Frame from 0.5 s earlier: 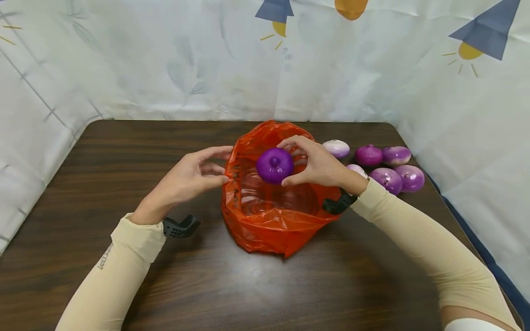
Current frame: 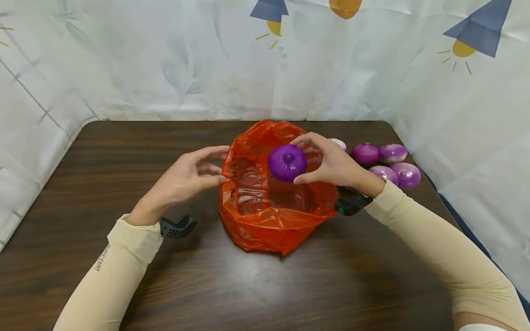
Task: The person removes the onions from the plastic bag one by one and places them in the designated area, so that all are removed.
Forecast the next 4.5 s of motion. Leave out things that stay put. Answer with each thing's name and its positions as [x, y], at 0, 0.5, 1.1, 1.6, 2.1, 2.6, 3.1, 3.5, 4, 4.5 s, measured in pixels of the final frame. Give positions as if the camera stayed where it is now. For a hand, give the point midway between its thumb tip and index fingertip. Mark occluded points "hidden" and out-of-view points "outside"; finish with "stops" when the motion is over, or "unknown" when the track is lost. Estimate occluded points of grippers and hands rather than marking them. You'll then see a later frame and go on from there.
dark purple onion: [287, 163] [305, 159] [331, 162] [349, 175] [359, 192] [360, 204] [355, 211] [351, 211] [349, 207] [347, 209]
right hand: [285, 162] [304, 159] [331, 162] [350, 175] [360, 193] [362, 205] [354, 211] [350, 211] stops

